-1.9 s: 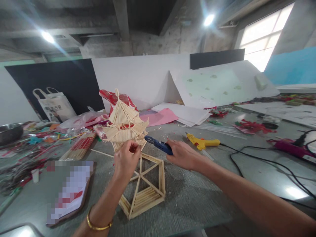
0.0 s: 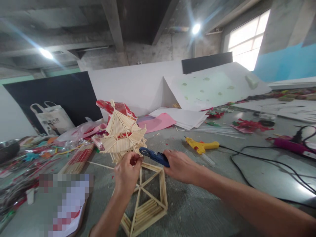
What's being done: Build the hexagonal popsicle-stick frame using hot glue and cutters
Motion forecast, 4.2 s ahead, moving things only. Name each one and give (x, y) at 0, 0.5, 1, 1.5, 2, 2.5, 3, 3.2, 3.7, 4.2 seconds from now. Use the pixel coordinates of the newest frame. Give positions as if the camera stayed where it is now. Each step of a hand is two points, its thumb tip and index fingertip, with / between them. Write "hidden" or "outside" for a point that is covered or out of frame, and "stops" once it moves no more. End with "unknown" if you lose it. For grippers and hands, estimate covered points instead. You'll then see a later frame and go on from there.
blue-handled cutters: (155, 156) (154, 157) (154, 157) (153, 157) (154, 156) (164, 142) (163, 147) stops
short thin wooden stick: (138, 157) (138, 156) (138, 156) (138, 155) (140, 156) (135, 155) (141, 163) (141, 163) (150, 187) (146, 196)
left hand: (141, 157)/(139, 159) (141, 157)/(138, 159) (141, 157)/(139, 159) (141, 157)/(138, 159) (142, 157)/(140, 159) (140, 155)/(137, 155) (146, 159)/(145, 159) (146, 161)/(146, 160) (149, 189)/(150, 193) (143, 196)/(147, 202)
right hand: (165, 166)/(166, 163) (165, 166)/(166, 164) (162, 165)/(166, 164) (162, 165)/(165, 163) (163, 164)/(166, 163) (167, 150)/(172, 153) (158, 154)/(168, 146) (158, 154)/(168, 145) (160, 154)/(164, 150) (160, 159)/(160, 153)

